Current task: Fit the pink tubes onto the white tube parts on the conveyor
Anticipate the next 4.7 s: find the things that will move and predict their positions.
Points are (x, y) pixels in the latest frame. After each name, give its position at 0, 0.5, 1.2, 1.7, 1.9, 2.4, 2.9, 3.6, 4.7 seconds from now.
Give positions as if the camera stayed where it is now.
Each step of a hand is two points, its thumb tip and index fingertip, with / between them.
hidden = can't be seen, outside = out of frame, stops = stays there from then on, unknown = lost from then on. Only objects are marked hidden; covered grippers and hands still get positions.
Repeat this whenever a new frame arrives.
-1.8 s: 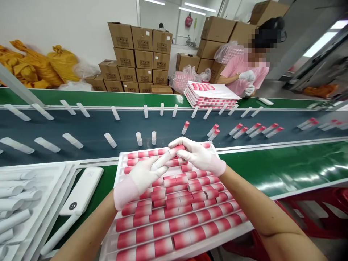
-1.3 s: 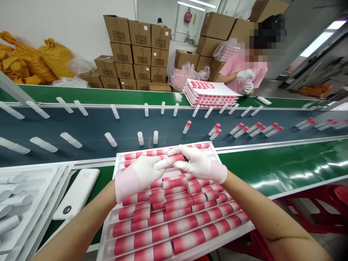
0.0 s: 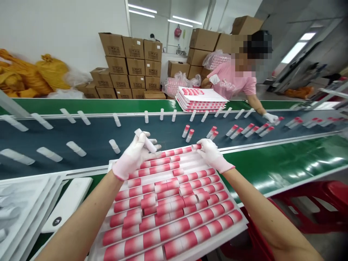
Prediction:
white tube part: (146, 141) (150, 162) (175, 130) (166, 136) stops
pink gradient tube: (197, 146) (163, 152) (180, 124) (167, 131) stops
white tube part: (134, 142) (134, 142) (134, 142) (136, 145) (138, 147) (150, 164) (153, 165) hidden hidden
pink gradient tube: hidden hidden hidden (186, 150) (186, 150) (163, 149) (163, 159) (188, 134) (188, 134)
white tube part: (115, 146) (115, 146) (115, 146) (115, 146) (115, 146) (115, 146) (115, 146) (138, 137) (136, 168)
pink gradient tube: hidden hidden hidden hidden hidden hidden hidden (178, 151) (169, 150)
left hand: (145, 132)/(148, 135) (160, 166)/(161, 159) (151, 144)/(142, 132) unknown
right hand: (197, 148)/(196, 145) (171, 150)/(165, 146) (179, 126)/(179, 127) (177, 139)/(176, 134) (187, 154)/(184, 153) (165, 147)/(160, 140) (158, 161)/(159, 157) (180, 144)/(176, 140) (171, 145)/(172, 149)

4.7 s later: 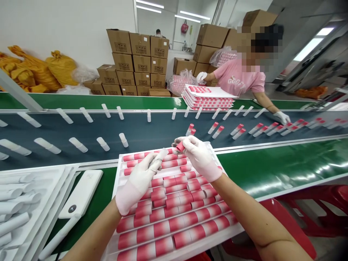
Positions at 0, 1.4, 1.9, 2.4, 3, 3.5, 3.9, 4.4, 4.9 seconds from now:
white tube part: (159, 159) (160, 155) (166, 132) (195, 135) stops
pink gradient tube: (181, 146) (168, 154) (169, 127) (180, 128) stops
white tube part: (123, 140) (123, 140) (123, 140) (138, 134) (161, 156) (162, 158) (178, 130) (198, 138) (198, 138)
pink gradient tube: hidden hidden hidden hidden (175, 146) (172, 153) (184, 125) (187, 130) (187, 130)
white tube part: (103, 144) (103, 144) (103, 144) (103, 144) (103, 144) (103, 144) (121, 139) (135, 136) (158, 156)
left hand: (163, 157)/(165, 159) (167, 163)/(163, 171) (138, 140)/(125, 130) (140, 132)/(139, 134) (167, 163)/(169, 159) (167, 164)/(167, 159) (147, 149)/(139, 130) (138, 136)/(138, 136) (163, 159)/(164, 154)
right hand: (182, 140)/(182, 145) (165, 161)/(160, 149) (167, 130)/(167, 128) (184, 157)/(180, 157) (174, 149)/(168, 142) (169, 159)/(163, 155) (179, 131)/(181, 133) (180, 146)/(177, 144) (174, 150)/(167, 144)

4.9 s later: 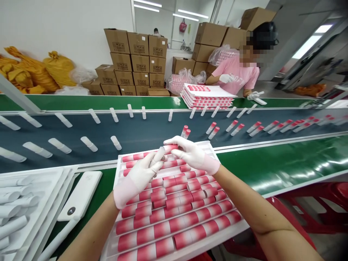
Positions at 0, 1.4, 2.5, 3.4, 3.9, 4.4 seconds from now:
white tube part: (158, 157) (166, 134) (185, 133) stops
pink gradient tube: (171, 149) (169, 128) (188, 127) stops
white tube part: (116, 143) hidden (156, 164) (157, 166) (160, 163) (183, 138)
pink gradient tube: hidden hidden (171, 150) (168, 155) (166, 158) (186, 132)
white tube part: (89, 144) (89, 144) (89, 144) (89, 144) (89, 144) (123, 136)
right hand: (174, 150)/(166, 144) (166, 130)/(170, 129) (173, 151)/(170, 141) (171, 159)/(162, 150) (162, 162)/(161, 159) (183, 133)/(187, 132)

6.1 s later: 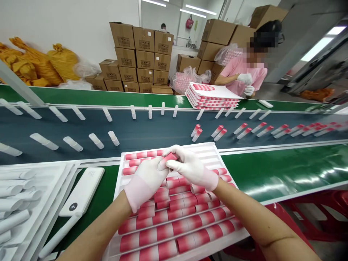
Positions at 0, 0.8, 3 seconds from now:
white tube part: (162, 165) (201, 134) (201, 134)
pink gradient tube: (170, 158) (205, 128) (205, 128)
white tube part: (114, 138) (120, 136) (184, 140)
left hand: (171, 166)/(171, 172) (125, 137)/(124, 136) (127, 136)/(115, 125)
right hand: (167, 163)/(165, 159) (170, 149)/(168, 145) (185, 133)/(187, 135)

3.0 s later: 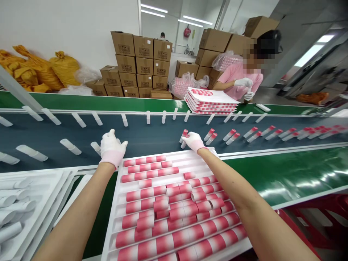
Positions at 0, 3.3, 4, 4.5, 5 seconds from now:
white tube part: (183, 144) (224, 143) stops
pink gradient tube: (187, 138) (230, 138) stops
white tube part: hidden (170, 142) (198, 141) stops
pink gradient tube: hidden (172, 135) (202, 135) stops
white tube part: (96, 148) (124, 143) (161, 169) (160, 173) (155, 171)
pink gradient tube: hidden hidden (178, 160) (171, 163) (159, 168)
left hand: (126, 141)/(114, 130) (129, 146)/(128, 145) (165, 171)/(166, 173) (170, 173)/(168, 177) unknown
right hand: (184, 137)/(186, 139) (172, 140)/(174, 136) (179, 165)/(174, 158) (172, 171)/(162, 159) (154, 177)/(150, 165)

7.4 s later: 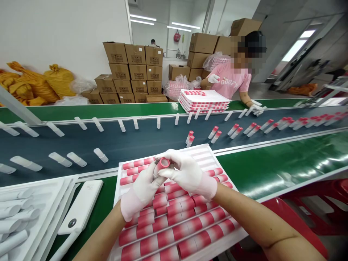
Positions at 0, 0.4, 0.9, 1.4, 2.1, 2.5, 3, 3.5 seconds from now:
white tube part: (158, 169) (159, 143) (171, 142) stops
pink gradient tube: (164, 163) (165, 135) (174, 136) stops
white tube part: (101, 155) (101, 155) (106, 149) (118, 149) (154, 168) (157, 169) (157, 161) hidden
left hand: (164, 171)/(163, 171) (143, 157)/(133, 140) (114, 151)/(108, 146) (124, 149)/(125, 146) (162, 167)/(159, 172) (166, 174)/(165, 177) (162, 169)/(159, 176) (117, 144)/(105, 136)
right hand: (160, 171)/(156, 162) (159, 139)/(161, 138) (167, 153)/(164, 150) (169, 173)/(164, 173) (162, 161)/(161, 155) (157, 175)/(159, 171) (162, 163)/(161, 162) unknown

